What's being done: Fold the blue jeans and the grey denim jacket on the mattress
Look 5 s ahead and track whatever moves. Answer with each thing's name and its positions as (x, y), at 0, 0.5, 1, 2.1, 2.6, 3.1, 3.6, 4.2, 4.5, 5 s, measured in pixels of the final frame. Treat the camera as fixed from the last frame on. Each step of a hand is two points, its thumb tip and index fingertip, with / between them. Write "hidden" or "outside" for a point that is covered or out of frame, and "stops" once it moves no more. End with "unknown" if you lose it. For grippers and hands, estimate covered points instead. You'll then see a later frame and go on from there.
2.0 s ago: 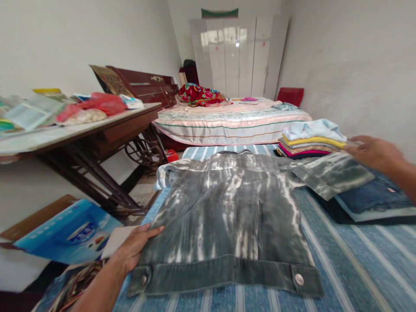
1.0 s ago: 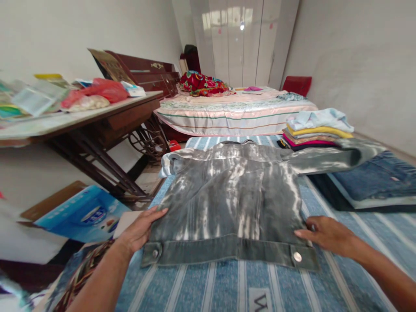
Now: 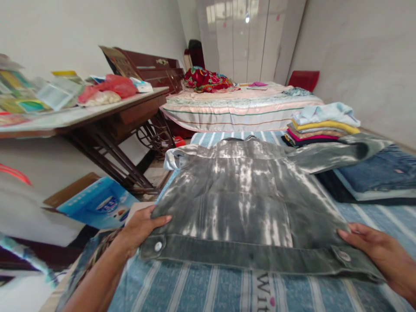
grey tie-dye denim jacket: (244, 194) (239, 194) (234, 187) (240, 183) (238, 186) (242, 194) stops
right hand: (333, 232)/(341, 238) (324, 244)/(337, 250) (270, 160)/(273, 164) (258, 145)/(261, 143) (248, 154)/(250, 151) (256, 188)/(256, 177) (261, 276)/(249, 267) (265, 270)/(246, 258) (267, 261)/(249, 257) (250, 261)/(245, 253)

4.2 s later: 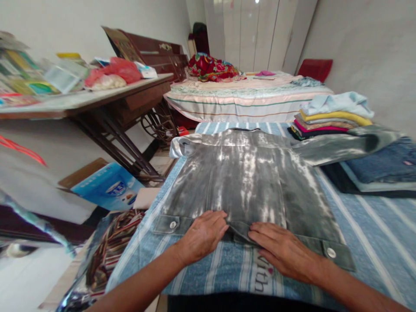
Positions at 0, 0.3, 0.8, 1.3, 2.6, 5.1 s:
left hand: (226, 228)/(228, 227) (226, 217)/(225, 219) (224, 237)/(226, 229) (214, 233)/(226, 221) (186, 229)/(206, 212) unknown
right hand: (264, 248)/(247, 237) (266, 241)/(250, 236) (250, 240)/(246, 234) (259, 237)/(249, 237) (245, 241)/(239, 236) (291, 248)/(276, 234)

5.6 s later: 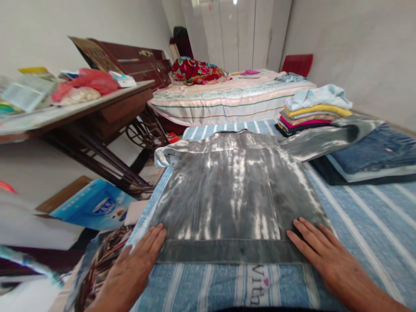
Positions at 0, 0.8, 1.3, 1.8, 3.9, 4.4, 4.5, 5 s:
left hand: (133, 259)/(164, 234) (203, 222)/(210, 206) unknown
right hand: (322, 252)/(289, 232) (290, 238)/(277, 214) (280, 208)/(281, 190) (280, 210)/(280, 191) (279, 193)/(276, 178) (258, 159)/(261, 151) stops

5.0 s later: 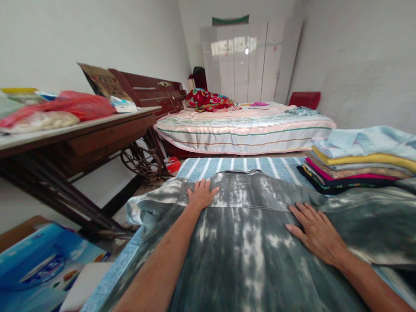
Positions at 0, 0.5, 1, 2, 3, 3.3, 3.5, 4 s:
left hand: (218, 187)/(210, 182) (217, 188)/(210, 181) (217, 187)/(209, 181) (207, 203)/(202, 198) (188, 261)/(182, 239) (168, 303)/(167, 269) outside/(166, 277) outside
right hand: (288, 226)/(290, 209) (288, 224)/(290, 207) (270, 195)/(277, 187) (263, 209)/(266, 200) outside/(294, 275) outside outside unknown

